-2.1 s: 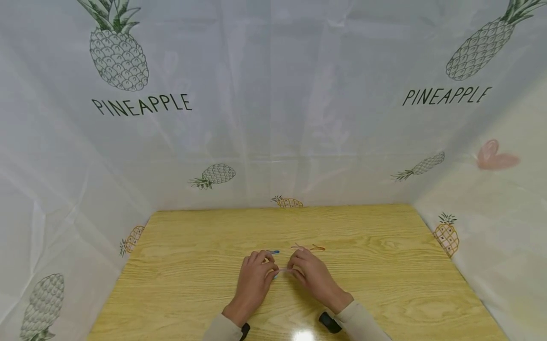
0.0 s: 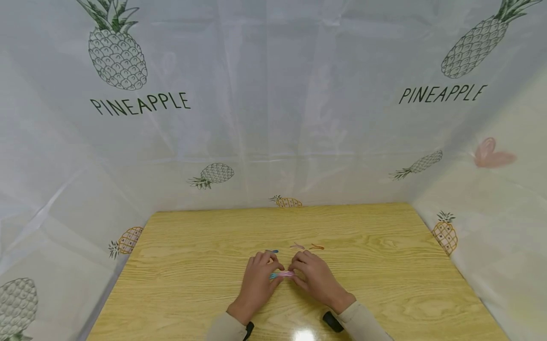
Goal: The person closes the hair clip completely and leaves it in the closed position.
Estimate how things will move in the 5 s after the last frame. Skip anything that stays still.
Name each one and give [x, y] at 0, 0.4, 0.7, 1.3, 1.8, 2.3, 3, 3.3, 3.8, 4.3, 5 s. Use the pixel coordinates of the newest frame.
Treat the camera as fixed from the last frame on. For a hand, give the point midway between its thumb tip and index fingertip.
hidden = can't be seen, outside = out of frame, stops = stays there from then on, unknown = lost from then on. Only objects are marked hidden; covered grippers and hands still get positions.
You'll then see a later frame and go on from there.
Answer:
left hand: [285, 281] [287, 281] [288, 281] [288, 282] [288, 282] [288, 282] [263, 265] [256, 263] [258, 260] [266, 260] [267, 262]
right hand: [291, 280] [293, 279] [293, 279] [292, 279] [293, 278] [293, 278] [286, 271] [283, 265] [278, 258] stops

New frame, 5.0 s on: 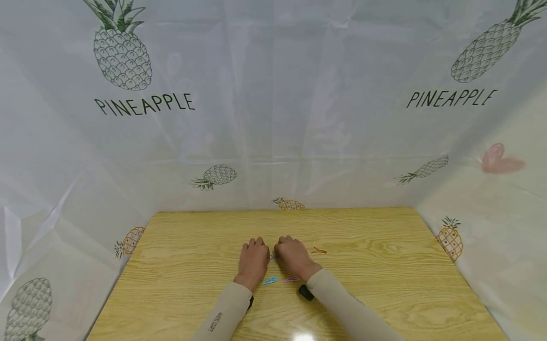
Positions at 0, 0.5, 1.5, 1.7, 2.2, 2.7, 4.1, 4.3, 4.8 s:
dark blue hair clip: [273, 256] [273, 260] [274, 268] [274, 269] [275, 276] [274, 281] [277, 293] stops
left hand: [269, 265] [270, 263] [271, 274] [271, 276] [272, 283] [272, 289] [274, 302] stops
right hand: [279, 260] [278, 262] [281, 272] [281, 274] [281, 283] [280, 288] [282, 300] stops

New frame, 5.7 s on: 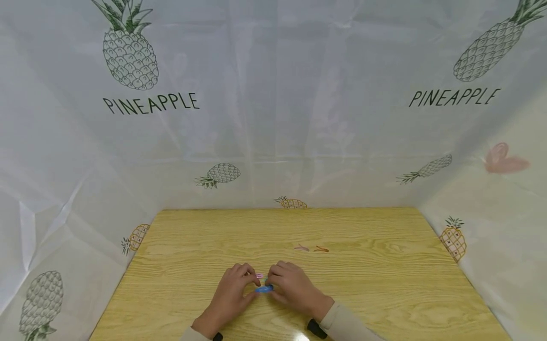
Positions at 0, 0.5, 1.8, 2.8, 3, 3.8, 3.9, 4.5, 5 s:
dark blue hair clip: [264, 289] [254, 290] [252, 291] [260, 292] [260, 292] hidden hidden hidden hidden
left hand: [260, 297] [251, 299] [249, 298] [280, 270] [285, 264] [296, 253] stops
right hand: [268, 295] [258, 296] [258, 292] [300, 263] [306, 259] [314, 252] [313, 252] [308, 251] [307, 252]

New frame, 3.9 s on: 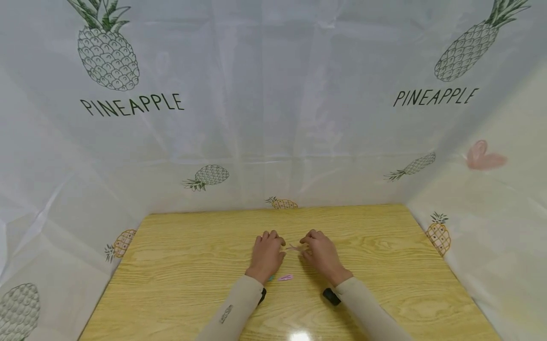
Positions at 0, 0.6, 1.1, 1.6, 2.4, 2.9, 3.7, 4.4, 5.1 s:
pink hair clip: [295, 248] [292, 247] [291, 248] [291, 251] [284, 259] [278, 265] [271, 271] [268, 283] [270, 289]
left hand: [287, 254] [288, 255] [289, 256] [288, 258] [281, 265] [275, 272] [269, 279] [264, 292] [266, 300]
right hand: [304, 252] [299, 251] [297, 251] [298, 255] [290, 265] [284, 271] [277, 279] [273, 288] [274, 296]

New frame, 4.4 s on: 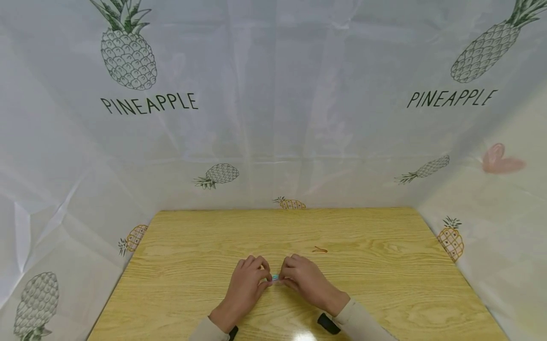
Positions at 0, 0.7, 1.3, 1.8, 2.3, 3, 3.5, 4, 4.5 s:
left hand: [272, 290] [273, 298] [273, 300] [272, 302] [270, 299] stops

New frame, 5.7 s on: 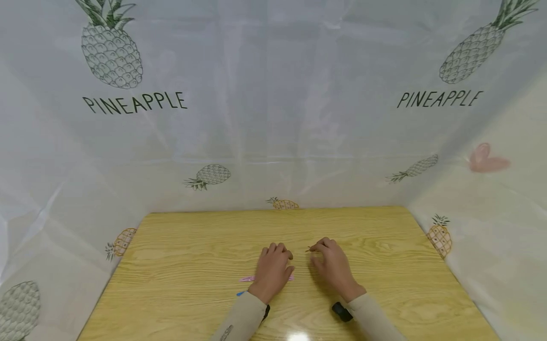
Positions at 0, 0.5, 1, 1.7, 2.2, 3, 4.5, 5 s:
orange-brown hair clip: [313, 249] [313, 249] [313, 249] [313, 252] [310, 256] [293, 269] [279, 283] [276, 291]
left hand: [294, 269] [302, 262] [307, 261] [311, 262] [309, 266] [290, 275] [274, 292] [273, 301]
right hand: [314, 259] [321, 255] [320, 254] [319, 258] [317, 262] [300, 275] [283, 289] [282, 297]

